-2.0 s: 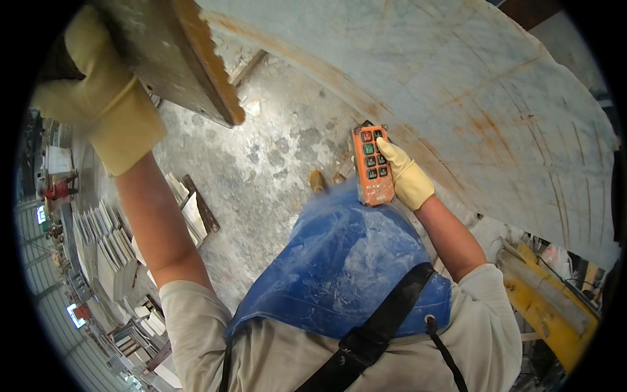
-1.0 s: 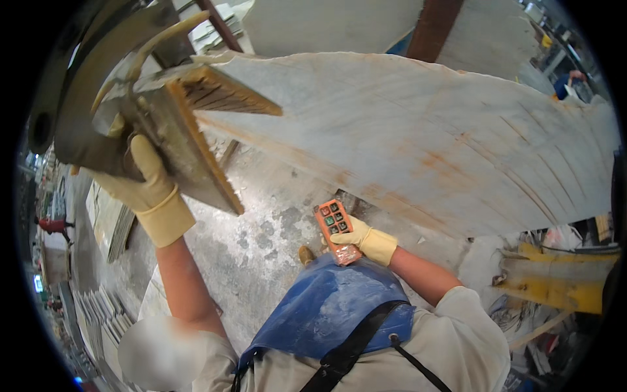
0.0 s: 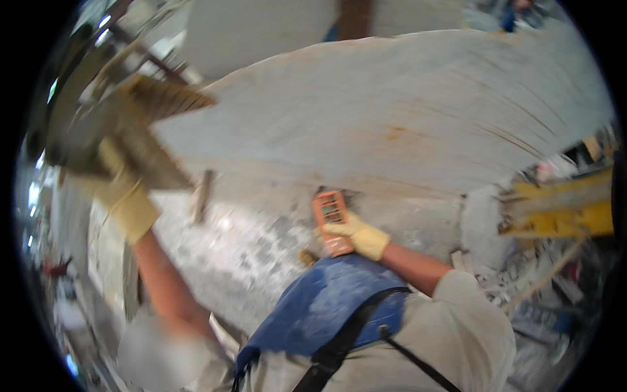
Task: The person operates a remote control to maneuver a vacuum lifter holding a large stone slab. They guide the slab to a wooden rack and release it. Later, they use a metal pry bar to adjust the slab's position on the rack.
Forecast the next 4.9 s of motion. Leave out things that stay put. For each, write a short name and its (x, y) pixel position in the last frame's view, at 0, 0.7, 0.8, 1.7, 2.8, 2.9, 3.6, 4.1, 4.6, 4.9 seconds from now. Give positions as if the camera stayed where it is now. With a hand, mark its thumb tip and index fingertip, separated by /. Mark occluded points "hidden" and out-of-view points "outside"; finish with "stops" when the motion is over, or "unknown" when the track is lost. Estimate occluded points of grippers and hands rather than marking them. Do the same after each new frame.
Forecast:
orange remote control: (333, 221) (357, 203) (361, 202) (357, 203) (384, 193) (386, 191) (450, 28) (429, 30) (436, 44) (431, 53)
metal slab lifting clamp: (98, 127) (144, 88) (150, 86) (159, 58) (203, 27) (202, 29) (179, 35) (168, 35) (174, 39) (167, 39)
large grey stone slab with rust streaks: (343, 113) (343, 113) (343, 113) (343, 113) (343, 113) (343, 113) (343, 113) (343, 113) (343, 113) (333, 126)
left hand: (110, 130)/(79, 130) (139, 73)/(96, 72) (145, 66)/(101, 64) (166, 43)/(121, 38) (212, 20)/(166, 6) (213, 19)/(168, 2) (191, 30)/(146, 23) (186, 42)/(143, 36) (186, 45)/(152, 42) (181, 50)/(141, 48)
right hand: (328, 228)/(324, 221) (366, 198)/(347, 196) (369, 199)/(351, 195) (363, 195)/(349, 189) (391, 182)/(375, 180) (394, 180)/(376, 177) outside/(429, 4) (427, 8)/(431, 18) (453, 44)/(427, 17) (443, 50)/(424, 26)

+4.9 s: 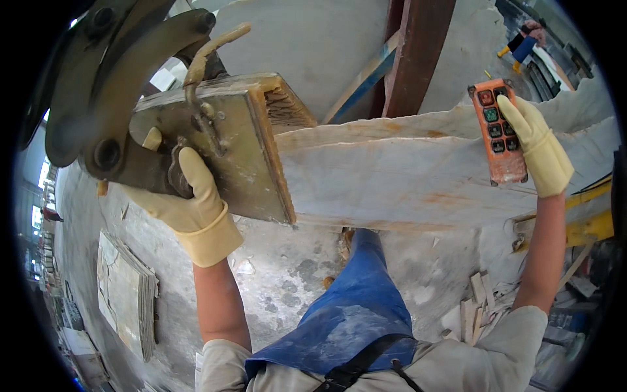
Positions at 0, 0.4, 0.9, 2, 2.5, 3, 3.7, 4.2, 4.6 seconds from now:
orange remote control: (499, 131) (510, 159) (516, 165) (534, 163) (536, 176) (544, 173) (566, 173) (537, 165) (531, 164)
metal slab lifting clamp: (162, 122) (170, 111) (173, 118) (231, 149) (232, 164) (236, 182) (234, 179) (225, 187) (227, 178)
large grey stone slab with rust streaks: (367, 181) (367, 196) (357, 198) (348, 201) (339, 206) (334, 207) (377, 203) (381, 205) (401, 205)
left hand: (188, 142)/(124, 137) (194, 133)/(129, 124) (209, 144)/(140, 137) (263, 188)/(211, 182) (262, 199)/(224, 193) (277, 220)/(251, 206) (203, 172)/(199, 153) (191, 167)/(187, 146) (200, 141)/(200, 118)
right hand: (509, 126)/(495, 98) (517, 135)/(507, 133) (523, 145)/(514, 141) (544, 133)/(534, 125) (553, 159)/(541, 146) (565, 161)/(552, 144) (602, 158)/(567, 125) (574, 142)/(544, 112) (558, 134)/(539, 117)

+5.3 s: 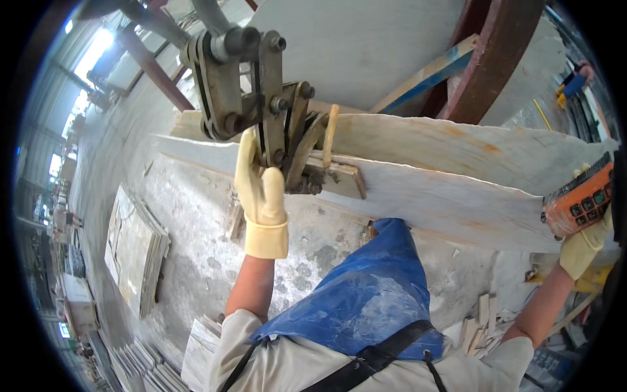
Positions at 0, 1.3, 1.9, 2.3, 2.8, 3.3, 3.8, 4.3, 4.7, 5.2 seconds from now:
orange remote control: (580, 199) hidden (561, 300) (475, 303) (436, 305) (417, 313) (425, 311) (426, 294) (429, 290) (410, 286)
metal slab lifting clamp: (274, 122) (308, 140) (241, 140) (216, 140) (232, 175) (227, 163) (281, 166) (252, 150) (247, 165) (232, 183)
large grey stone slab with rust streaks: (377, 191) hidden (467, 202) (465, 206) (425, 212) (388, 206) (372, 247) (368, 254) (374, 260) (353, 279)
left hand: (271, 155)/(252, 128) (320, 137)/(277, 106) (218, 141)/(199, 122) (207, 142)/(192, 128) (197, 172)/(179, 144) (185, 138)/(172, 123) (241, 123)/(211, 108) (242, 130)/(226, 110) (233, 141)/(221, 120) (214, 156)/(204, 135)

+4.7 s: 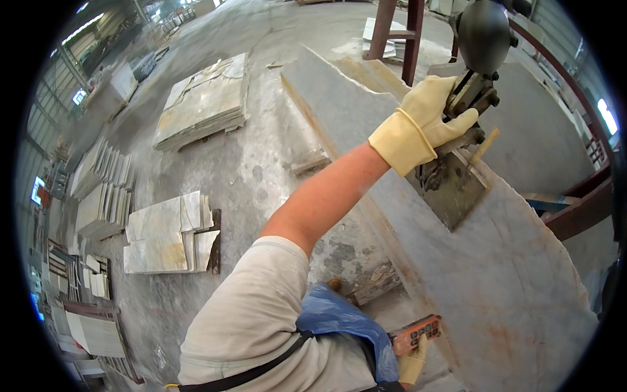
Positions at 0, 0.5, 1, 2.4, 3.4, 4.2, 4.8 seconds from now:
orange remote control: (415, 335) (405, 320) (378, 281) (285, 164) (290, 154) (273, 167) (268, 152)
metal slab lifting clamp: (460, 132) (455, 130) (433, 100) (381, 61) (450, 179) (463, 180) (455, 172)
large grey stone slab with rust streaks: (460, 255) (446, 253) (409, 217) (320, 106) (366, 165) (379, 165) (376, 166)
left hand: (476, 115)/(469, 99) (475, 112)/(466, 96) (438, 92)/(430, 77) (277, 88)/(282, 75) (329, 78)/(331, 74) (348, 98)/(352, 97) (352, 107)/(356, 107)
right hand: (425, 339)/(419, 329) (415, 321)/(408, 313) (390, 278)/(383, 270) (291, 155)/(286, 159) (296, 151)/(298, 151) (276, 167)/(284, 176) (273, 149)/(279, 157)

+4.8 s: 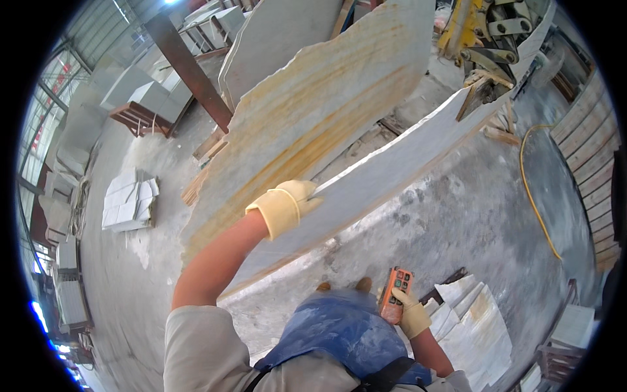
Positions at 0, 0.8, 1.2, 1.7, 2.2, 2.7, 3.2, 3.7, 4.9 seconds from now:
orange remote control: (396, 295) (388, 316) (400, 313) (401, 300) (405, 312) (418, 332) (424, 317) (451, 276) (495, 241)
metal slab lifting clamp: (490, 61) (486, 72) (487, 67) (515, 94) (541, 119) (556, 134) (565, 135) (570, 99) (576, 110)
large grey stone slab with rust streaks: (426, 147) (425, 149) (428, 145) (449, 152) (478, 162) (491, 174) (509, 173) (528, 160) (547, 147)
left hand: (321, 200)/(309, 197) (369, 176)/(363, 176) (322, 176)/(336, 159) (290, 246)/(293, 226) (329, 230)/(323, 226) (363, 224)/(358, 216) (377, 226)/(374, 220) (400, 229)/(396, 227) (449, 181)/(447, 182)
right hand: (394, 289)/(391, 281) (395, 309)/(400, 301) (403, 308)/(411, 299) (403, 294)/(405, 286) (408, 306)/(409, 300) (425, 331)/(426, 325) (432, 313)/(433, 306) (458, 271)/(463, 268) (502, 237)/(494, 236)

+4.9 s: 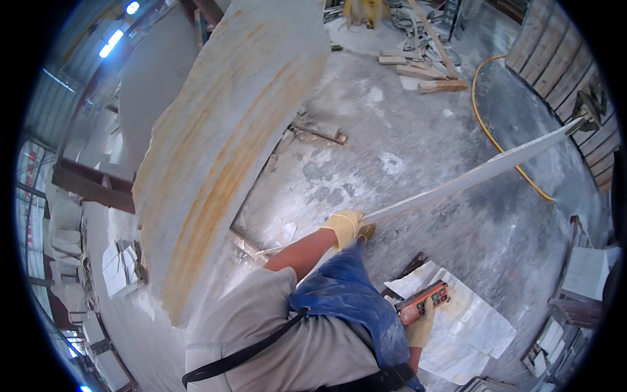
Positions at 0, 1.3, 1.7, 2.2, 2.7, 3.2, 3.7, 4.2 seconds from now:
orange remote control: (422, 303) (487, 183) (517, 159) (526, 133) (523, 102) (537, 92) (542, 92) (543, 80)
metal slab lifting clamp: (588, 110) (581, 58) (582, 58) (581, 57) (577, 56) hidden (567, 38) hidden
large grey stone slab with rust streaks: (524, 154) (533, 92) (535, 88) (539, 84) (534, 75) (547, 42) (540, 45) (521, 31)
left hand: (361, 227)/(361, 224) (411, 122)/(402, 123) (418, 108)/(410, 109) (431, 88)/(420, 89) (438, 69)/(427, 68) (513, 18)/(510, 9) (513, 17)/(505, 16) (500, 11)/(506, 12)
right hand: (431, 301)/(426, 291) (491, 177)/(487, 177) (520, 154)/(516, 155) (529, 129)/(525, 132) (525, 98)/(522, 101) (539, 89)/(535, 91) (545, 89)/(542, 93) (545, 78)/(543, 82)

